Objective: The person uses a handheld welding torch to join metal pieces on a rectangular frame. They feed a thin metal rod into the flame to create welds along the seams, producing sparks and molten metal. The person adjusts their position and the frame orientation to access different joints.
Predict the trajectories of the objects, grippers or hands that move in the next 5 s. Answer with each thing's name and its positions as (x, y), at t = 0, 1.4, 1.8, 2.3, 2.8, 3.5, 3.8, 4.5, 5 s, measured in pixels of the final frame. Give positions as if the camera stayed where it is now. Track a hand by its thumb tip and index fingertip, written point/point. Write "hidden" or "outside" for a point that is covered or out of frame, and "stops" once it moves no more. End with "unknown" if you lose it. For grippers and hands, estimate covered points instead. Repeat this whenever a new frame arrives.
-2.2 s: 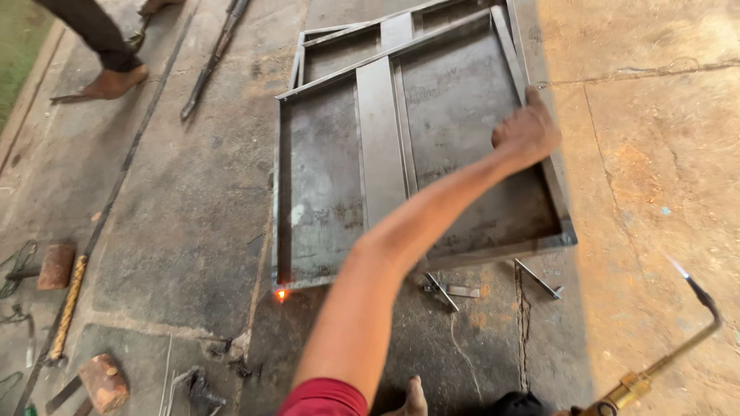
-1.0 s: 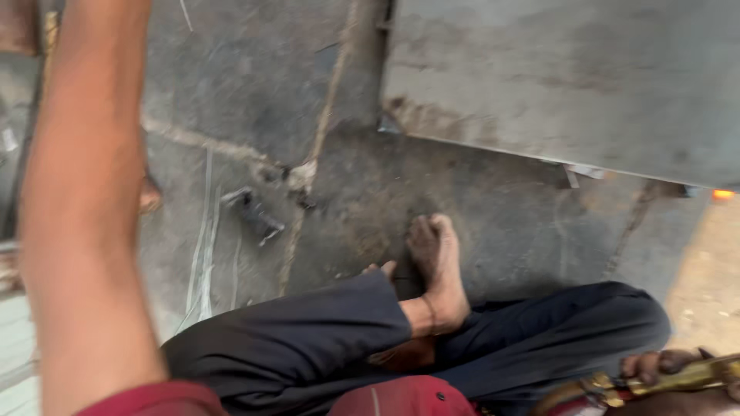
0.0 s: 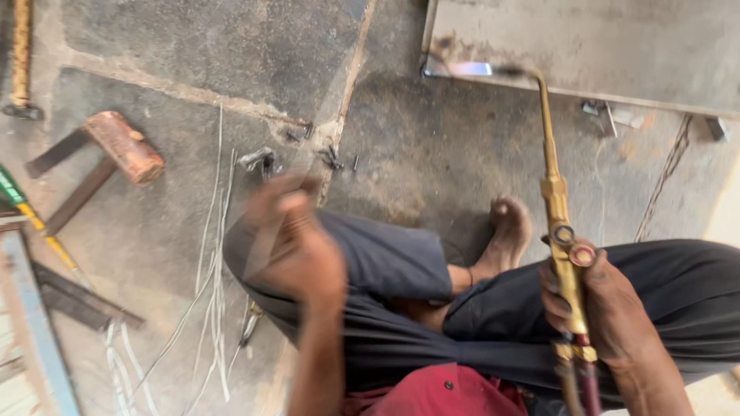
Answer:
brass welding torch: (554, 188) (495, 209) (499, 197) (494, 198) (492, 201) (491, 203) stops
thin metal filler rod: (281, 231) (375, 138) (373, 137) stops
left hand: (294, 195)/(290, 185) (352, 163)/(346, 157) (351, 163)/(343, 156) (349, 160)/(342, 152) stops
right hand: (596, 246)/(546, 243) (533, 244)/(490, 256) (541, 234)/(492, 247) (536, 233)/(489, 248) (533, 235)/(490, 251) (526, 235)/(489, 256) stops

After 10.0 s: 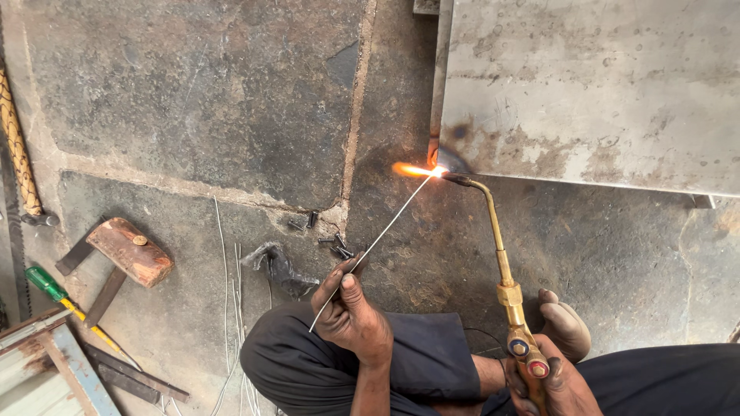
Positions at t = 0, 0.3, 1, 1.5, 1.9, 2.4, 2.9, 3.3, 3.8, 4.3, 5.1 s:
brass welding torch: (510, 296) (512, 293) (520, 290) (508, 290) (513, 290) (513, 292) (516, 293) (514, 292) (527, 306) outside outside
thin metal filler rod: (368, 252) (369, 253) (321, 266) (320, 259) (324, 259) (324, 260) (325, 259) (329, 260) (345, 287) outside hidden
left hand: (351, 281)/(342, 273) (352, 282)/(344, 274) (311, 297)/(299, 292) (308, 283)/(302, 278) (314, 284)/(307, 280) (312, 282)/(306, 277) (313, 284)/(307, 280) (316, 285)/(310, 280) (339, 300)/(334, 290) outside unknown
right hand: (559, 353)/(513, 346) (559, 349)/(515, 338) (564, 351)/(519, 339) (548, 352)/(505, 343) (549, 349)/(511, 342) (548, 351)/(511, 345) (553, 352)/(514, 343) (555, 355)/(512, 341) (574, 383)/(518, 359) outside outside

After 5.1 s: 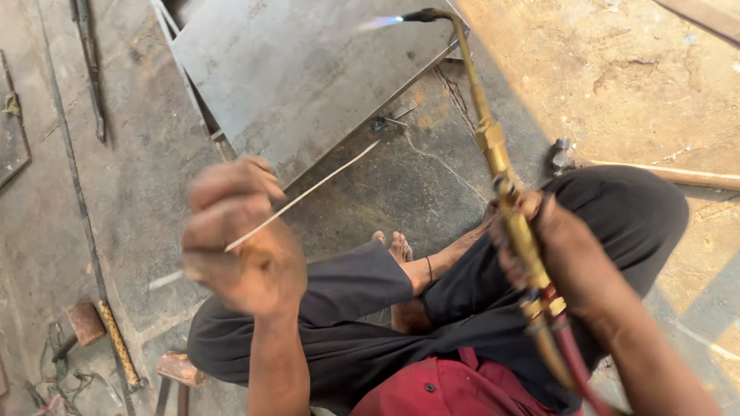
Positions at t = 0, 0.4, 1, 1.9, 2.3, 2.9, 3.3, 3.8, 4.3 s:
brass welding torch: (491, 139) (563, 117) (489, 150) (471, 167) (481, 164) (473, 172) (477, 170) stops
thin metal filler rod: (283, 210) (434, 27) (443, 38) (443, 48) (441, 90) (430, 91) stops
left hand: (228, 247)/(274, 207) (407, 34)/(403, 18) (432, 42)/(431, 32) (430, 57)/(432, 46) (425, 117)/(435, 98) (419, 114)/(423, 103) stops
right hand: (539, 195)/(501, 215) (605, 156)/(552, 175) (537, 172)/(491, 193) (521, 197)/(480, 218) (525, 191)/(485, 210) (521, 200)/(482, 223) (525, 198)/(485, 220) stops

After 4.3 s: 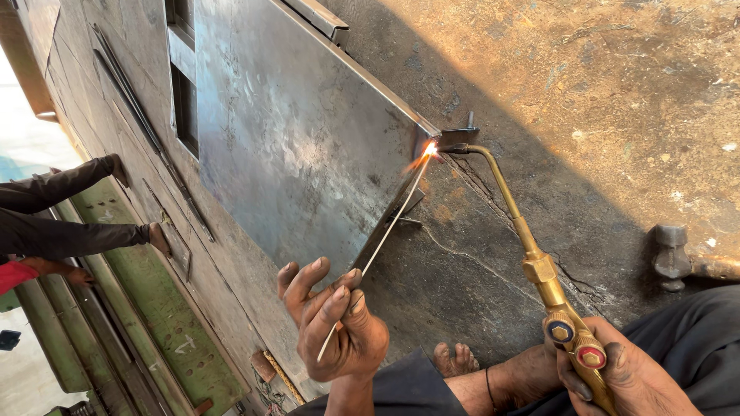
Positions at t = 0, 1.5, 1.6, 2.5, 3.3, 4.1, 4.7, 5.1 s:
brass welding torch: (539, 269) (519, 188) (517, 196) (511, 200) (508, 199) (510, 197) (507, 200) (502, 203)
thin metal filler rod: (371, 258) (338, 240) (356, 221) (362, 201) stops
left hand: (355, 295)/(345, 291) (338, 276)/(330, 278) (359, 260)/(343, 267) (368, 230)/(349, 235) (371, 228)/(353, 235) stops
right hand: (618, 336)/(558, 341) (582, 254)/(534, 266) (577, 259)/(535, 275) (548, 258)/(535, 283) (550, 251)/(536, 279) (556, 248)/(532, 275) (559, 254)/(533, 277) (551, 257)/(530, 275)

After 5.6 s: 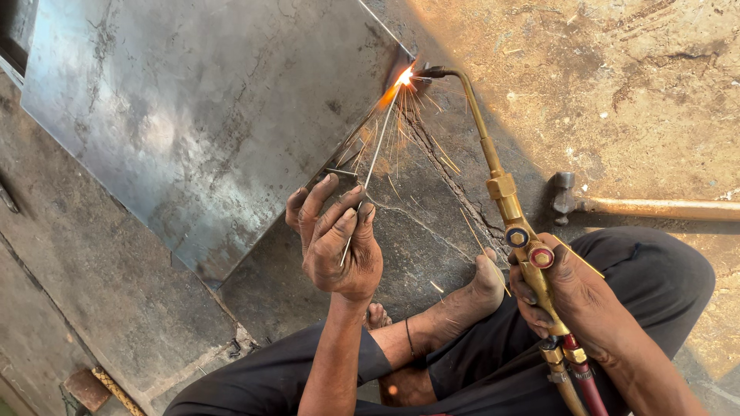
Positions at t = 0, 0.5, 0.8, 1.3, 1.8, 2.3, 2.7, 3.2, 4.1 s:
brass welding torch: (501, 187) (497, 191) (499, 193) (494, 198) (494, 202) (551, 184) (485, 168) (474, 166) (469, 167)
thin metal filler rod: (369, 177) (371, 179) (369, 180) (368, 182) (368, 182) (336, 236) (415, 191) (424, 213) (424, 209)
left hand: (373, 211)/(356, 219) (376, 213)/(358, 220) (375, 212)/(357, 219) (375, 213)/(357, 221) (373, 212)/(357, 221) (334, 279)/(335, 284) (449, 238)/(443, 239) stops
right hand: (559, 246)/(517, 262) (558, 252)/(508, 258) (562, 259)/(510, 264) (556, 263)/(506, 268) (553, 267)/(505, 272) (602, 267)/(552, 270) (530, 231)/(578, 216) (513, 234)/(559, 216) (510, 234)/(556, 213)

